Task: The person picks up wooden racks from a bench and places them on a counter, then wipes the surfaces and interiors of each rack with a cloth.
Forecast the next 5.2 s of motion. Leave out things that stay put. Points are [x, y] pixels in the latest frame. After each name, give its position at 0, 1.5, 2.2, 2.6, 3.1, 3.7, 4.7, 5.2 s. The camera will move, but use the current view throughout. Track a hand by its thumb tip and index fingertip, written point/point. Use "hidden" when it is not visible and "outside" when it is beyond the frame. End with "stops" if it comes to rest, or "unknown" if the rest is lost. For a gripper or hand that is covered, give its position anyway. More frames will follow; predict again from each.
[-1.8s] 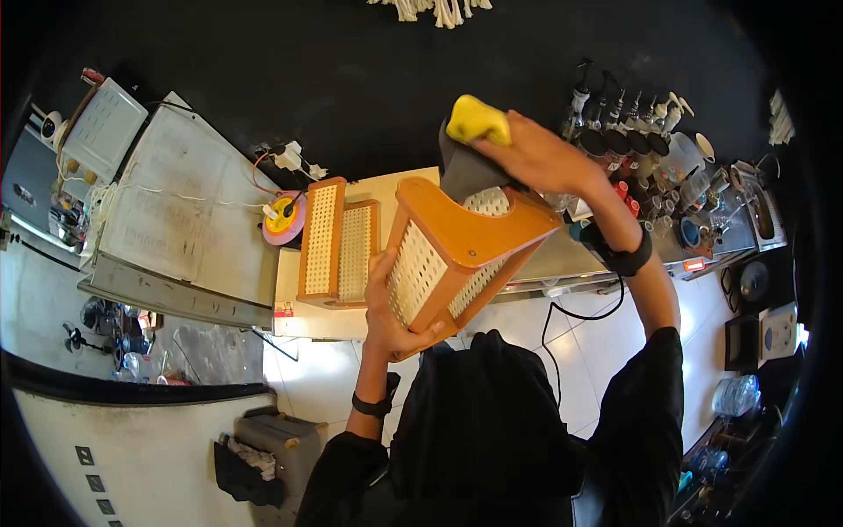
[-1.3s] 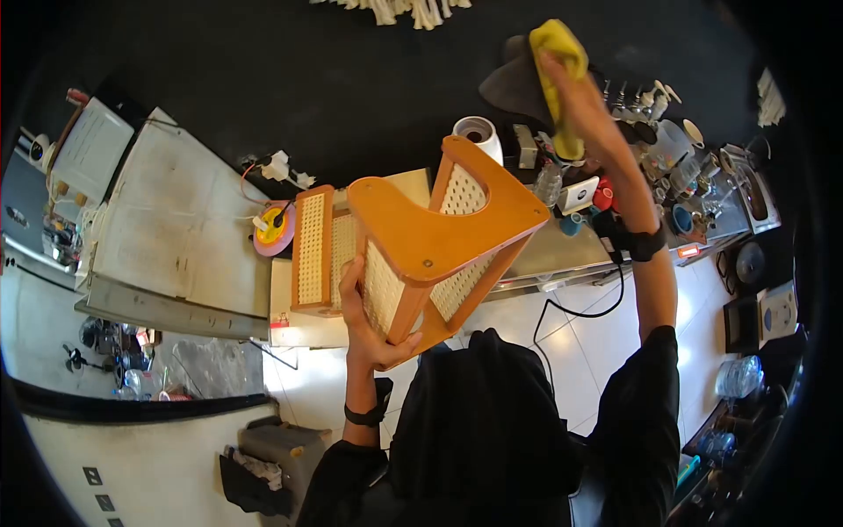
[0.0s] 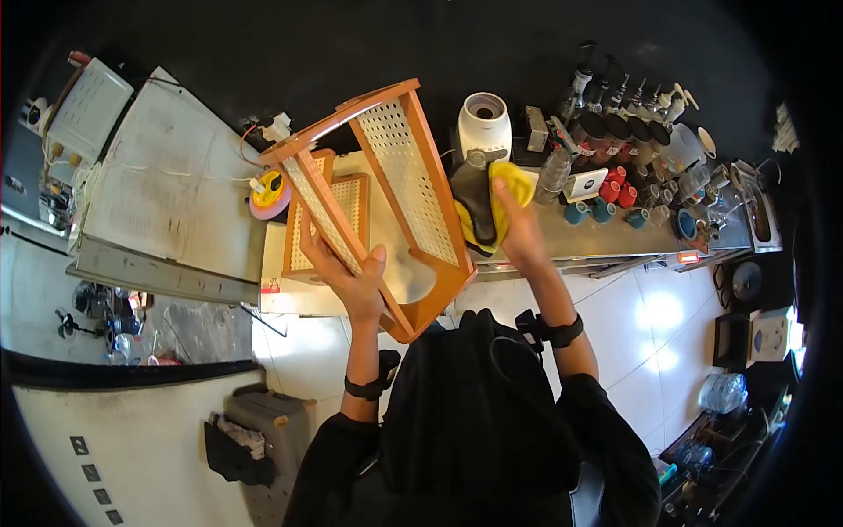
wooden two-tier rattan rack: [381, 204] [389, 213] [407, 212] [398, 206] [402, 237] [407, 214] [400, 203] [400, 203]
wooden two-tier rattan rack: [336, 213] [336, 213] [336, 213] [336, 213] [336, 213] [336, 213] [336, 213] [261, 208]
yellow and grey cloth: [489, 200] [478, 227] [469, 223] [463, 209] [383, 173] [390, 138] [337, 241] [303, 231]
left hand: [384, 245]/[310, 212] [405, 237]/[338, 219] [398, 221]/[400, 215] [390, 211]/[395, 212] [387, 211]/[388, 207] [398, 235]/[399, 230] [306, 262]/[302, 241] [285, 262]/[287, 256]
right hand: [495, 181]/[483, 175] [460, 241]/[461, 226] [441, 233]/[449, 219] [461, 197]/[464, 196] [387, 204]/[381, 186] [393, 130]/[398, 131] [342, 242]/[346, 233] [307, 264]/[300, 243]

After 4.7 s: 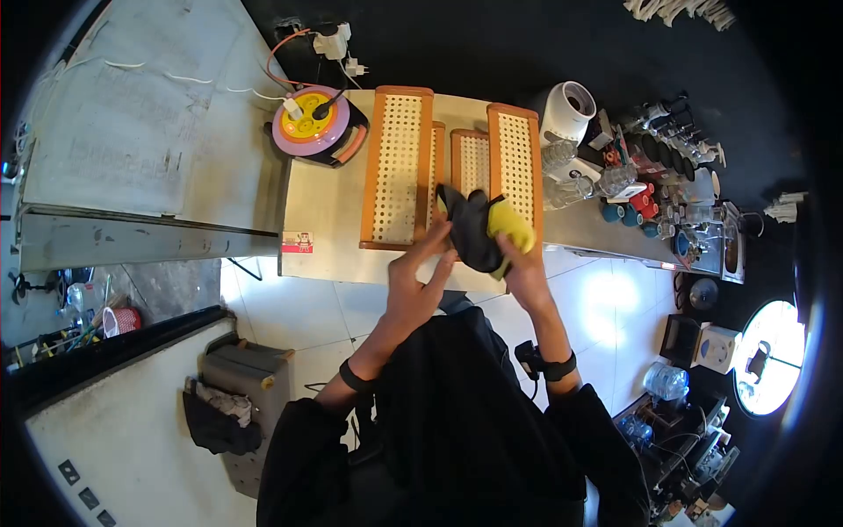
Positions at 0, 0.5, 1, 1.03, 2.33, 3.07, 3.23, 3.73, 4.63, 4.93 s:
wooden two-tier rattan rack: [402, 171] [392, 160] [370, 234] [370, 244] [377, 192] [369, 199] [369, 191] [371, 203] [375, 197] [365, 221]
yellow and grey cloth: [485, 228] [413, 197] [373, 184] [367, 196] [341, 243] [341, 216] [331, 259] [341, 277] [357, 250] [388, 183]
left hand: [449, 251]/[443, 222] [367, 230]/[365, 220] [339, 265]/[343, 257] [340, 267]/[344, 258] [319, 263]/[321, 247] [316, 256]/[321, 247] [320, 270]/[315, 250] [311, 255]/[321, 250] [314, 254]/[324, 262] [309, 250]/[320, 250]
right hand: [501, 235]/[495, 220] [417, 242]/[407, 213] [399, 216]/[364, 184] [394, 231]/[355, 203] [360, 266]/[324, 250] [347, 250]/[325, 220] [358, 292]/[323, 261] [379, 302]/[345, 275] [396, 284]/[360, 256] [400, 244]/[388, 210]

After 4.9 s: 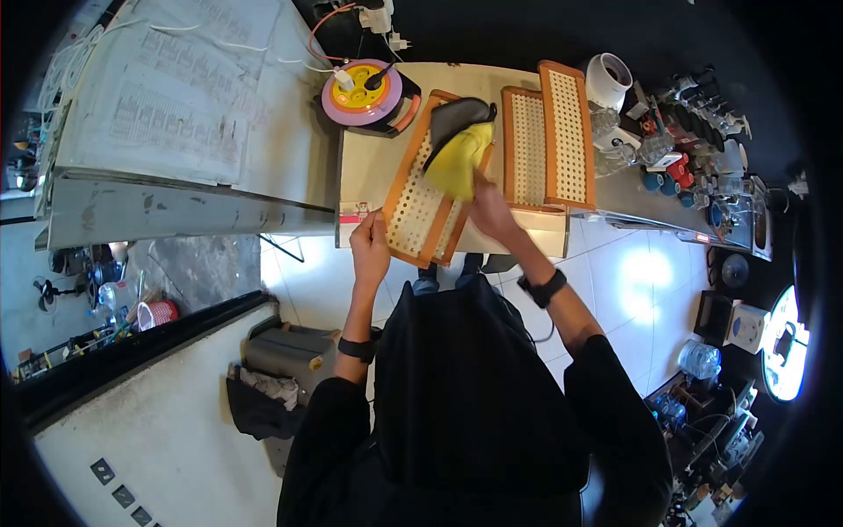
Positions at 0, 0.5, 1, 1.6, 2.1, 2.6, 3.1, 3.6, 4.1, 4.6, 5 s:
wooden two-tier rattan rack: [432, 184] [432, 180] [431, 179] [434, 180] [435, 182] [439, 181] [442, 181] [438, 174] [471, 216] [490, 132] [500, 149]
yellow and grey cloth: [458, 145] [499, 149] [464, 189] [486, 163] [490, 152] [493, 157] [461, 238] [490, 179] [552, 167] [499, 242] [481, 254]
left hand: [381, 213]/[389, 213] [381, 214]/[388, 217] [375, 210]/[384, 216] [377, 211]/[385, 212] [380, 214]/[389, 217] [383, 216]/[391, 221] [384, 219]/[388, 217] [415, 252]/[406, 232] [418, 253]/[457, 213] [399, 178]/[475, 186] [378, 169]/[473, 132]
right hand: [473, 204]/[460, 171] [491, 170]/[484, 158] [444, 204]/[432, 201] [488, 188]/[484, 171] [476, 194]/[474, 185] [492, 197]/[483, 167] [472, 232]/[457, 221] [479, 181]/[474, 172] [540, 176]/[533, 160] [497, 303]/[492, 243] [490, 329]/[459, 278]

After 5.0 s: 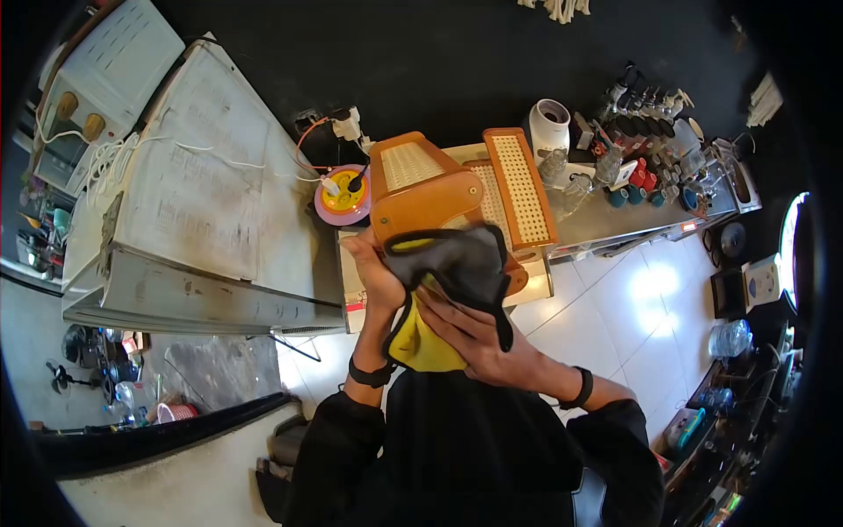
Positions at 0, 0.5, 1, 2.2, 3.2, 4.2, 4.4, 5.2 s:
wooden two-tier rattan rack: [432, 211] [439, 211] [411, 220] [398, 219] [431, 271] [441, 255] [463, 253] [464, 257]
yellow and grey cloth: [445, 290] [466, 309] [541, 248] [502, 236] [533, 183] [515, 229] [556, 172] [561, 174]
left hand: [357, 239]/[416, 205] [370, 209]/[423, 202] [309, 231]/[371, 196] [249, 260]/[314, 224] [263, 278]/[301, 264] [292, 255]/[322, 242] [292, 242]/[308, 214] [451, 307]/[434, 200]
right hand: [472, 349]/[430, 307] [463, 347]/[456, 306] [550, 273]/[544, 236] [478, 261]/[455, 259] [519, 198]/[504, 184] [517, 198]/[516, 162] [527, 210]/[532, 156] [558, 210]/[552, 159]

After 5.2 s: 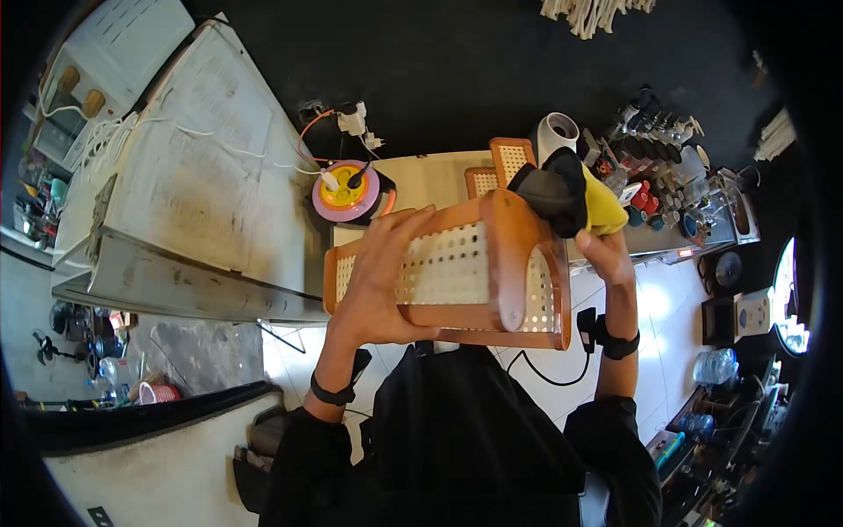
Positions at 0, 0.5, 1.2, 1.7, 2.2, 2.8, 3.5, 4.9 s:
wooden two-tier rattan rack: [461, 274] [540, 230] [498, 233] [494, 223] [493, 220] [380, 215] [394, 230] [379, 247]
yellow and grey cloth: [569, 198] [564, 201] [517, 217] [503, 196] [565, 187] [487, 272] [504, 245] [470, 261]
left hand: [443, 323]/[436, 213] [424, 298]/[391, 206] [410, 285]/[368, 210] [413, 280]/[367, 215] [402, 284]/[355, 224] [308, 266]/[309, 229] [308, 277]/[310, 238] [344, 263]/[302, 249]
right hand: [562, 235]/[562, 180] [552, 246]/[554, 236] [526, 254]/[520, 241] [517, 250]/[504, 219] [563, 204]/[556, 190] [494, 318]/[490, 310] [505, 262]/[502, 248] [471, 242]/[470, 246]

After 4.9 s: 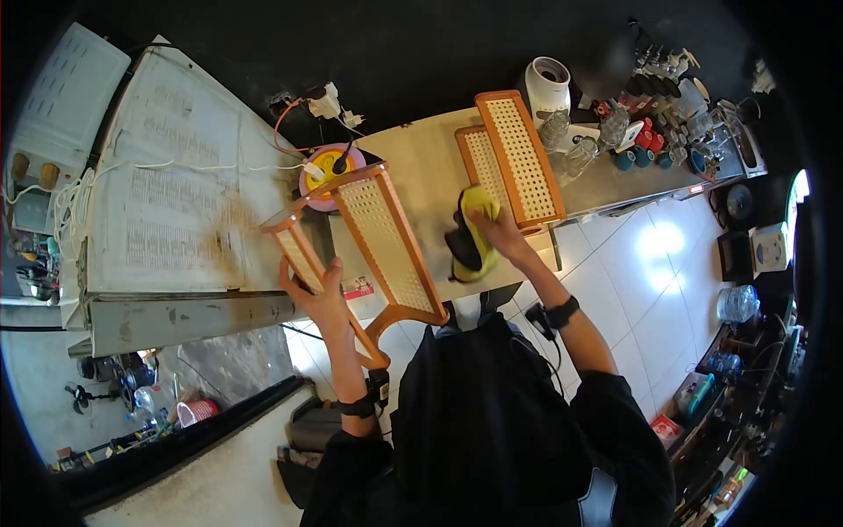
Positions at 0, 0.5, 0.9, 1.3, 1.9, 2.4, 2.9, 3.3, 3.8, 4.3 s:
wooden two-tier rattan rack: [356, 257] [358, 261] [375, 245] [391, 239] [391, 237] [406, 220] [399, 213] [425, 218] [367, 221] [367, 221]
yellow and grey cloth: [473, 233] [435, 165] [437, 168] [437, 168] [437, 168] [437, 168] [424, 122] [428, 134] [369, 286] [355, 266]
left hand: [336, 263]/[291, 257] [355, 254]/[306, 253] [376, 235]/[323, 225] [379, 250]/[359, 232] [388, 241]/[381, 222] [403, 223]/[400, 208] [402, 224]/[394, 207] [401, 218]/[399, 208] [355, 238]/[350, 221] [363, 279]/[346, 263]
right hand: [471, 213]/[471, 216] [426, 195]/[440, 168] [431, 228]/[430, 217] [440, 223]/[440, 220] [436, 177]/[436, 172] [438, 144]/[439, 140] [424, 148]/[434, 143] [456, 132]/[466, 118] [378, 236]/[379, 213] [365, 273]/[357, 247]

